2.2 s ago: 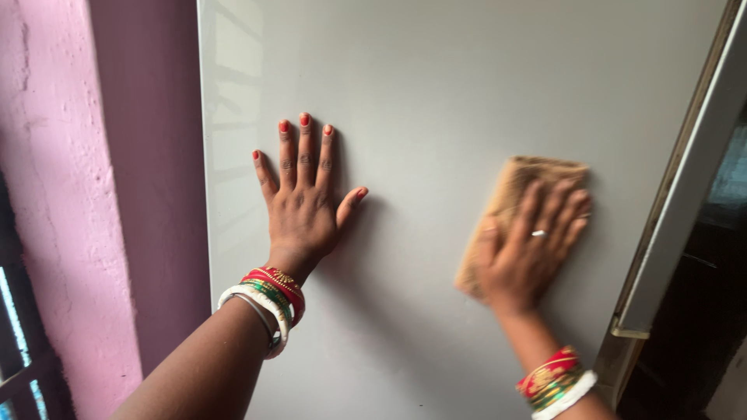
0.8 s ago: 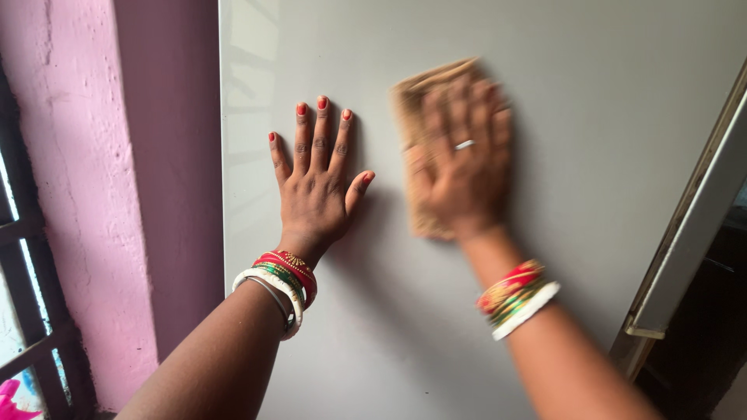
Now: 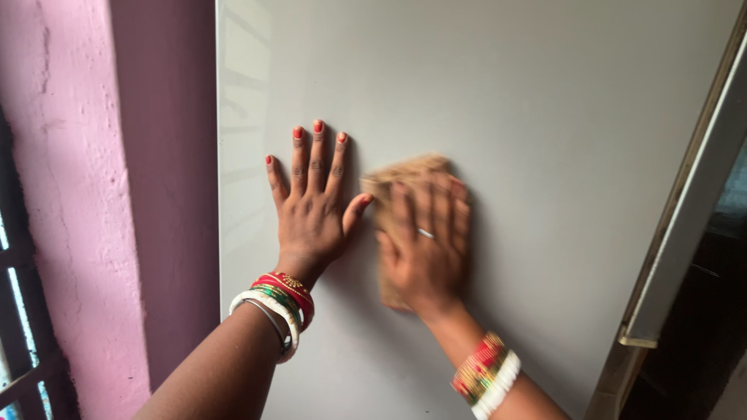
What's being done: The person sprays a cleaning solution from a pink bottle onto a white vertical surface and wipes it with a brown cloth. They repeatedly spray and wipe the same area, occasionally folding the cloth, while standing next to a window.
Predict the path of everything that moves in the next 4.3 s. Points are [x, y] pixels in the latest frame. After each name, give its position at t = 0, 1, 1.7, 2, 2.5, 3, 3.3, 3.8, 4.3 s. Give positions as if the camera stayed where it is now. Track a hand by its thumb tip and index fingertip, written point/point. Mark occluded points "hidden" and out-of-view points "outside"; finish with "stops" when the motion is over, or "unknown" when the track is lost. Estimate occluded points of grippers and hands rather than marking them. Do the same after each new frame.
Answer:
brown cloth: [412, 229] [464, 259] [524, 193] [393, 166] [404, 234] [532, 238] [370, 238] [565, 251] [385, 224]
left hand: [371, 192]/[340, 134] [353, 210]/[334, 157] [334, 233]/[330, 177] [290, 224]/[264, 158] [351, 225]/[316, 162] [363, 230]/[320, 169] [359, 233]/[318, 172] [363, 235]/[321, 174] [365, 240]/[324, 177]
right hand: [387, 224]/[409, 176] [430, 258]/[463, 216] [492, 180]/[539, 140] [353, 157]/[385, 105] [379, 241]/[389, 195] [503, 228]/[547, 193] [345, 250]/[349, 202] [532, 242]/[576, 208] [354, 238]/[369, 184]

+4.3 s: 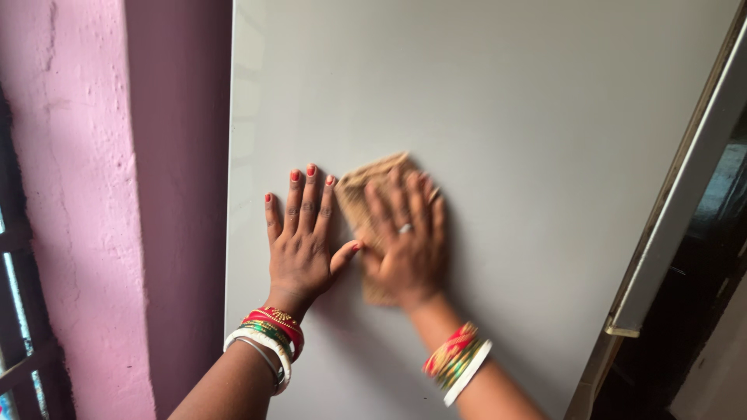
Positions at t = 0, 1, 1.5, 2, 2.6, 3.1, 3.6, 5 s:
brown cloth: [385, 224] [405, 234] [573, 246] [398, 244] [495, 274] [361, 231] [334, 273] [308, 167]
left hand: [366, 240]/[327, 176] [367, 240]/[339, 181] [365, 235]/[339, 177] [366, 237]/[340, 177] [377, 252]/[341, 181] [400, 250]/[358, 191] [357, 288]/[346, 237] [341, 169]/[306, 112]
right hand: [355, 237]/[372, 185] [377, 237]/[398, 189] [539, 240]/[585, 205] [376, 251]/[393, 205] [469, 263]/[513, 231] [413, 223]/[416, 178] [441, 209]/[469, 162] [440, 209]/[474, 164]

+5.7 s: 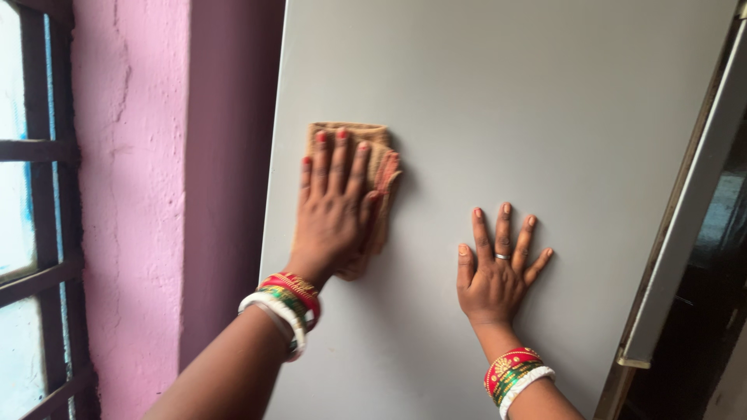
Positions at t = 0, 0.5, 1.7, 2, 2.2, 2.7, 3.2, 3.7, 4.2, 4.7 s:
brown cloth: [350, 194] [367, 309] [358, 234] [313, 306] [360, 350] [331, 237] [390, 310] [440, 256] [522, 286] [541, 235]
left hand: [373, 191]/[360, 144] [398, 317]/[387, 272] [383, 235]/[367, 190] [340, 305]/[320, 265] [385, 356]/[374, 308] [354, 230]/[335, 189] [419, 313]/[397, 265] [389, 249]/[361, 201] [378, 247]/[348, 199] [376, 251]/[350, 203]
right hand: [463, 245]/[478, 210] [463, 246]/[477, 212] [464, 248]/[474, 215] [462, 251]/[472, 218] [462, 250]/[472, 216] [464, 251]/[472, 218] [461, 249]/[471, 215] [399, 257]/[426, 213] [492, 278]/[529, 247] [502, 224]/[542, 185]

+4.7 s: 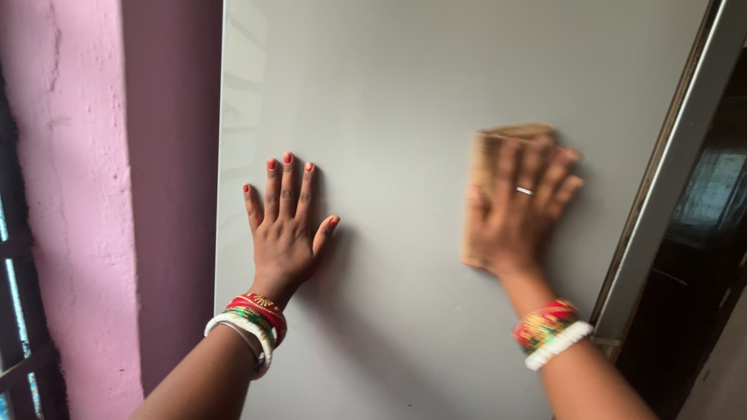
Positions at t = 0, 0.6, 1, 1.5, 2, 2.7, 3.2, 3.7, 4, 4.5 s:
brown cloth: [512, 195] [393, 252] [501, 212] [436, 296] [503, 239] [413, 318] [475, 306] [295, 273] [259, 362] [436, 359]
left hand: [336, 216]/[307, 164] [340, 215]/[307, 164] [329, 229]/[305, 181] [328, 237]/[305, 191] [324, 246]/[305, 202] [317, 281]/[295, 238] [308, 291]/[293, 245] [231, 323]/[207, 256] [278, 369]/[248, 308] [430, 379]/[416, 312]
right hand: [472, 185]/[514, 139] [357, 254]/[377, 211] [466, 207]/[497, 163] [400, 296]/[430, 257] [465, 238]/[491, 195] [376, 315]/[402, 279] [446, 293]/[483, 257] [262, 279]/[278, 234] [243, 379]/[258, 331] [404, 363]/[419, 320]

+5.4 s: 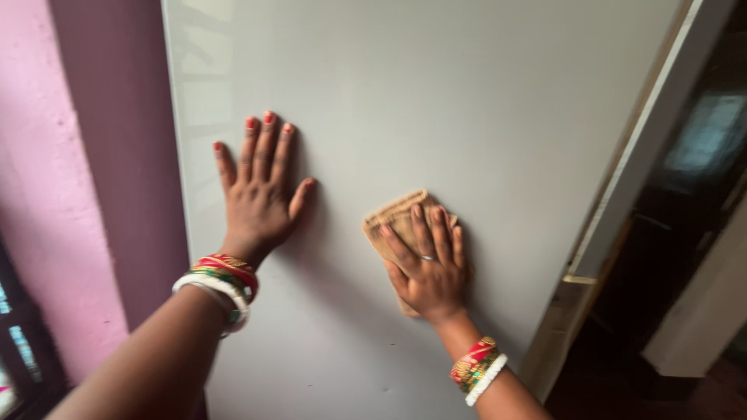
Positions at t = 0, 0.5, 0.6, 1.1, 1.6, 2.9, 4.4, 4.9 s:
brown cloth: [412, 245] [480, 143] [449, 146] [498, 196] [384, 191] [486, 243] [15, 409] outside
left hand: [313, 177]/[285, 122] [312, 168]/[276, 113] [313, 166]/[279, 112] [314, 168]/[281, 114] [309, 169]/[279, 116] [301, 171]/[271, 119] outside outside
right hand: [385, 257]/[383, 224] [438, 130]/[474, 85] [406, 142]/[438, 93] [468, 190]/[504, 146] [353, 201]/[364, 146] [458, 238]/[482, 196] [29, 371]/[0, 331] outside

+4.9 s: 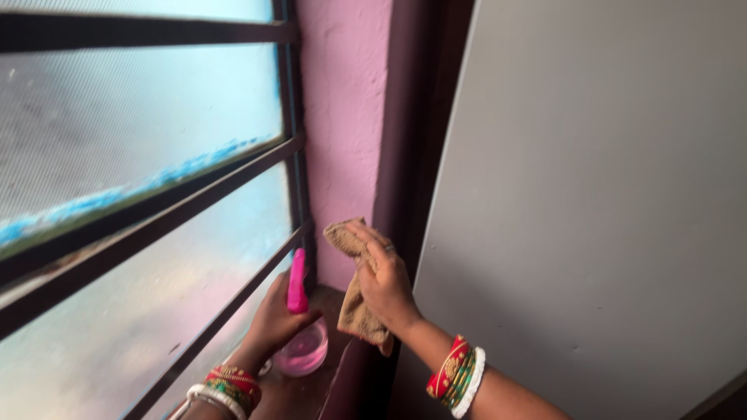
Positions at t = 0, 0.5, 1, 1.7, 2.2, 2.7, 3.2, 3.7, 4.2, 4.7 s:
brown cloth: [362, 283] [569, 184] outside [678, 160] outside [718, 183] outside outside outside outside
pink spray bottle: [300, 324] [473, 254] [674, 181] [677, 145] [674, 145] [728, 168] outside outside [738, 190] [670, 149]
left hand: [320, 314]/[303, 264] [488, 240]/[481, 189] [696, 161]/[680, 122] [701, 107]/[678, 71] [695, 115]/[677, 79] outside/[739, 97] outside outside outside/[746, 123] [682, 123]/[668, 80]
right hand: [362, 258]/[351, 226] [581, 168]/[586, 124] [728, 116]/outside [630, 150]/[635, 123] outside [672, 180]/[688, 133] outside [728, 87]/outside outside outside

